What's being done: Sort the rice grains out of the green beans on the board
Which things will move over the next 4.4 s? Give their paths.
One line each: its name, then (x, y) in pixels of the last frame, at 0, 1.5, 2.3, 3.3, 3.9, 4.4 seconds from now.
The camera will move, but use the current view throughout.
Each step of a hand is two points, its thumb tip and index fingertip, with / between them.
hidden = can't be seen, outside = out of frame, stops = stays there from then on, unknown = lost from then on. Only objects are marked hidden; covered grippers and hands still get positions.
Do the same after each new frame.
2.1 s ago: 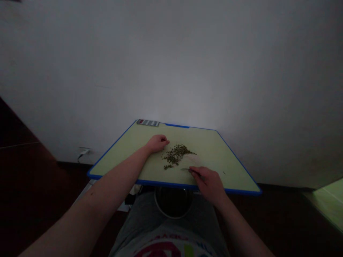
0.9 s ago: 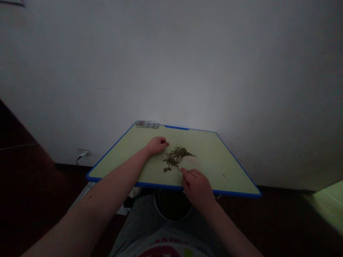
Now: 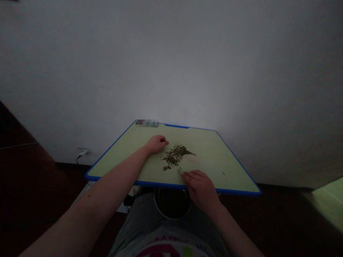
small metal knife with dark handle: (181, 173) (184, 170) (190, 163) (183, 167) (178, 173) (185, 171)
right hand: (189, 182)/(180, 175) (192, 175)/(183, 170) (196, 169)/(190, 163) (190, 171)/(182, 168) (186, 179)/(176, 174) (193, 179)/(184, 172)

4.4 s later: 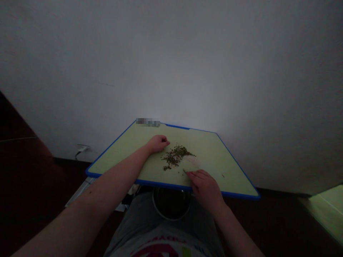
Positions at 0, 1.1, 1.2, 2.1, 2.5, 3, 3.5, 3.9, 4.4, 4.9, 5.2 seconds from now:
small metal knife with dark handle: (185, 172) (184, 166) (186, 163) (189, 165) (186, 164) (185, 170) (183, 169) (188, 164) (188, 163) (187, 167) (191, 163)
right hand: (193, 180)/(184, 172) (191, 172)/(183, 166) (191, 171)/(184, 165) (192, 170)/(186, 165) (191, 168)/(185, 164) (192, 175)/(184, 170) (191, 175)/(182, 171) (194, 169)/(187, 165) (194, 168)/(187, 164) (193, 171)/(186, 168) (196, 167)/(190, 163)

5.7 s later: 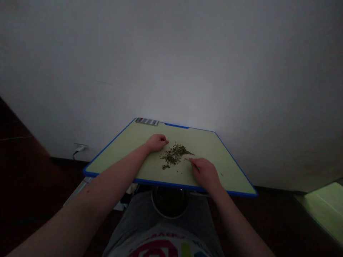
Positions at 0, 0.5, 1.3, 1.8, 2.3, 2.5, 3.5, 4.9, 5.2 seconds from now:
small metal knife with dark handle: (189, 160) (189, 163) (182, 168) (188, 161) (188, 159) (187, 162) (184, 166) (185, 170) (184, 176)
right hand: (194, 164)/(188, 160) (194, 167)/(188, 163) (187, 173)/(180, 169) (190, 166)/(186, 161) (191, 163)/(186, 158) (192, 166)/(186, 161) (188, 168)/(183, 165) (190, 172)/(184, 170) (191, 178)/(185, 176)

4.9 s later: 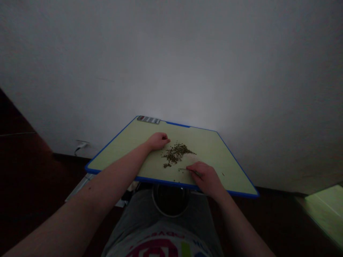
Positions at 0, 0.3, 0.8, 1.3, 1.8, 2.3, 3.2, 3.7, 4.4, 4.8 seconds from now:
small metal knife with dark handle: (186, 169) (186, 175) (191, 174) (187, 181) (187, 178) (187, 180) (182, 176) (187, 178) (171, 171) (184, 166)
right hand: (192, 172)/(186, 169) (193, 178)/(186, 175) (196, 178)/(191, 174) (191, 183)/(185, 180) (193, 180)/(187, 178) (193, 182)/(186, 180) (188, 178)/(181, 176) (193, 181)/(186, 179) (176, 181)/(168, 174) (187, 175)/(180, 169)

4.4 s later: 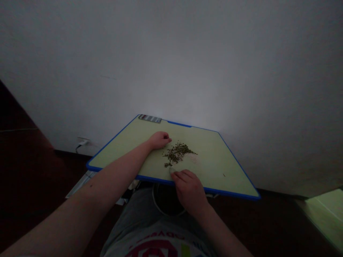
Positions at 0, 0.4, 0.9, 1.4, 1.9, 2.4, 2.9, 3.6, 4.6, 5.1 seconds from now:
small metal knife with dark handle: (172, 171) (185, 166) (189, 165) (193, 160) (188, 163) (184, 169) (187, 169) (185, 170) (188, 156) (189, 154)
left hand: (171, 140)/(167, 142) (172, 140)/(168, 142) (171, 132)/(166, 138) (172, 123)/(166, 133) (169, 126)/(164, 134) (171, 132)/(163, 137) stops
right hand: (177, 181)/(170, 174) (189, 175)/(181, 169) (193, 173)/(187, 168) (196, 164)/(190, 161) (194, 167)/(187, 163) (191, 173)/(184, 168) (195, 174)/(188, 168) (190, 170)/(185, 166) (192, 158)/(189, 154) (193, 157)/(191, 153)

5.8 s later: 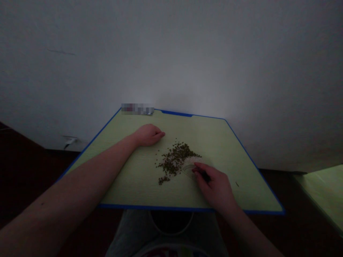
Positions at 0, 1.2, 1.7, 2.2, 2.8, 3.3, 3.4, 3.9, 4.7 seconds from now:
small metal knife with dark handle: (192, 168) (177, 189) (181, 198) (176, 181) (166, 179) (174, 188) (173, 188) (169, 183) (166, 185)
right hand: (198, 173)/(194, 164) (183, 190)/(175, 185) (188, 200)/(180, 193) (182, 187)/(176, 178) (172, 182)/(165, 175) (181, 190)/(174, 183) (180, 190)/(173, 183) (176, 186)/(169, 178) (173, 189)/(167, 182)

